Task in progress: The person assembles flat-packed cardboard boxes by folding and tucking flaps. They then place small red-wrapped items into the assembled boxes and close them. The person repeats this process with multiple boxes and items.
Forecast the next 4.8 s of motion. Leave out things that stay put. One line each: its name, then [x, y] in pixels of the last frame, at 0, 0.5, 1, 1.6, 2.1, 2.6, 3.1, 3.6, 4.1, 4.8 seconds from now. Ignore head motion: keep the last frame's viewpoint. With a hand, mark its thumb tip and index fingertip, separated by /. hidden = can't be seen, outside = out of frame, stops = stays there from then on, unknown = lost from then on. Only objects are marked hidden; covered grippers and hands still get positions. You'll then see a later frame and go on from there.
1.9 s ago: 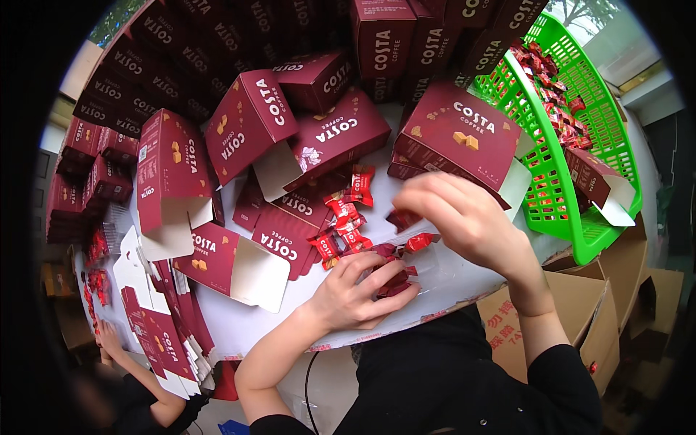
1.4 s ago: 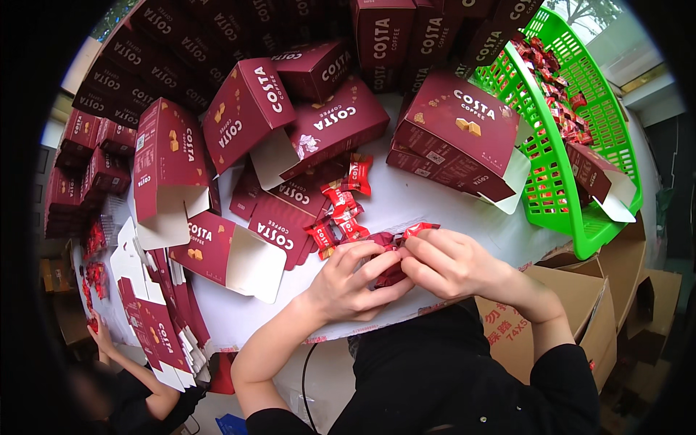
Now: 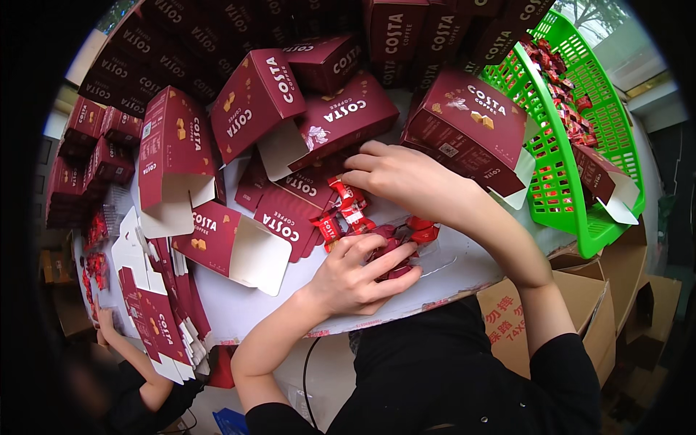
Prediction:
clear plastic tray of candies: [405, 252] [402, 250] [404, 246] [396, 234] [399, 238] [395, 233] [398, 235] [399, 237] [398, 235] [395, 231]
red wrapped candy: [371, 168] [419, 220] [422, 243] [411, 229] stops
red wrapped candy: [346, 191] [346, 191] [346, 191] [346, 191] [346, 201] [420, 240] [422, 246] [417, 247] [419, 244] [414, 234]
right hand: [382, 189]/[354, 174] [445, 236]/[421, 208] [459, 269]/[431, 242] [448, 243]/[425, 233] [363, 201]/[337, 191] [442, 244]/[416, 226] [445, 260]/[429, 244] [449, 264]/[427, 246] [446, 254]/[436, 233] [434, 247]/[428, 233]

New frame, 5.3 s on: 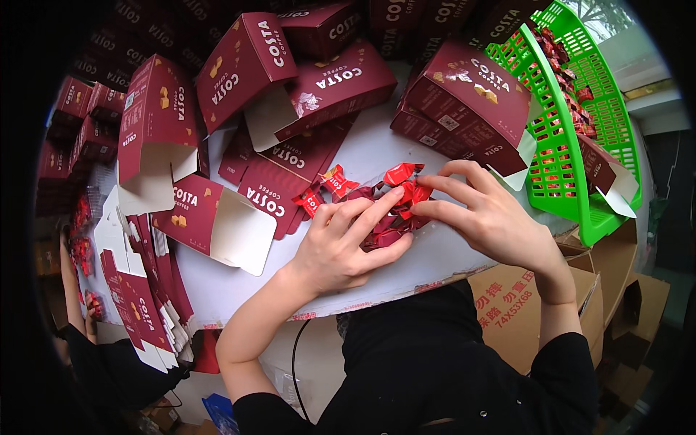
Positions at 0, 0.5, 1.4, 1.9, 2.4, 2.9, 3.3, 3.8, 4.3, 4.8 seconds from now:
maroon Costa box: [213, 222] [213, 222] [213, 222] [224, 236] [283, 264] [296, 271] [312, 259] [348, 235] [428, 238] [427, 256]
clear plastic tray of candies: [389, 207] [391, 207] [418, 223] [423, 215] [413, 251] [379, 252] [364, 247] [327, 256] [430, 250] hidden
left hand: [375, 245]/[403, 237] [378, 247]/[402, 235] [340, 244]/[369, 214] [217, 278]/[219, 223] [311, 293]/[278, 227] [338, 293]/[310, 232] [349, 282]/[318, 224] [383, 260]/[266, 237] [375, 272]/[355, 213] [388, 269]/[393, 274]
right hand: [443, 223]/[424, 203] [423, 221]/[424, 202] [447, 242]/[429, 167] [448, 240]/[441, 165] [442, 269]/[423, 196] [412, 268]/[391, 197] [391, 297]/[383, 213] [384, 289]/[424, 237] [485, 241]/[445, 204] [460, 248]/[448, 239]

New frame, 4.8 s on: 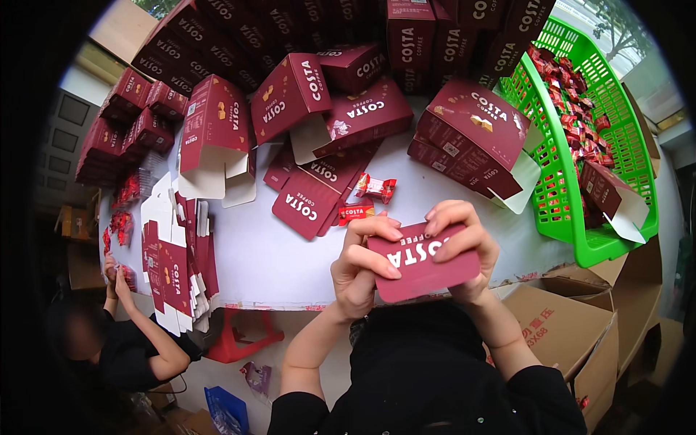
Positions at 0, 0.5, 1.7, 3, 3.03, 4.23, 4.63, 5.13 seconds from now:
maroon Costa box: [422, 261] [415, 262] [412, 252] outside stops
left hand: [387, 267]/[388, 269] [409, 297]/[381, 261] [417, 288]/[398, 277] [382, 90]/[344, 54] [390, 82]/[351, 46] [409, 55]/[387, 26] [345, 122]/[346, 108] [321, 176]/[321, 168]
right hand: [447, 254]/[437, 244] [439, 287]/[444, 248] [431, 280]/[440, 264] [383, 3]/outside [383, 6]/outside outside [479, 125]/[480, 108] [497, 171]/[528, 136]

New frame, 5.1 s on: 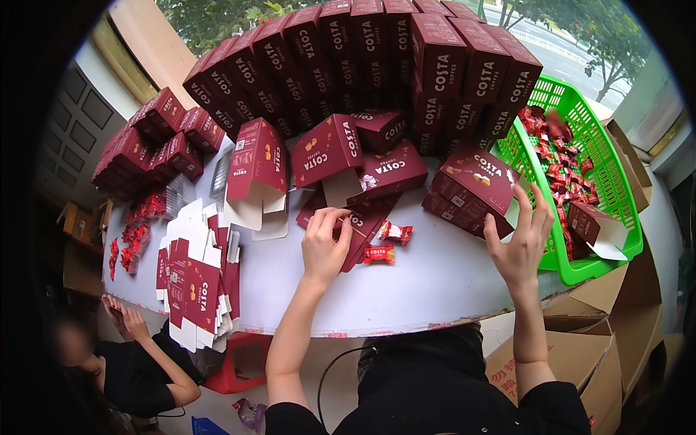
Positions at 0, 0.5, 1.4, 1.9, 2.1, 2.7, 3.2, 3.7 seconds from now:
stack of clear plastic trays: [221, 173] [221, 173] [215, 163] [262, 190] [391, 223] [403, 224] [398, 234] [334, 215]
single clear plastic tray: hidden hidden hidden hidden hidden hidden [395, 204] [432, 237]
left hand: [347, 221]/[347, 215] [339, 222]/[342, 217] [208, 178]/[203, 179] [238, 210]/[232, 194] [356, 229]/[348, 216] [374, 208]/[389, 186] [375, 224]/[377, 206] [275, 204]/[316, 174]
right hand: [493, 217]/[517, 187] [493, 213]/[507, 186] [482, 241]/[479, 229] [436, 266]/[446, 236] [414, 268]/[430, 215] [425, 205]/[422, 184] [417, 230]/[425, 225] [443, 219]/[441, 199]

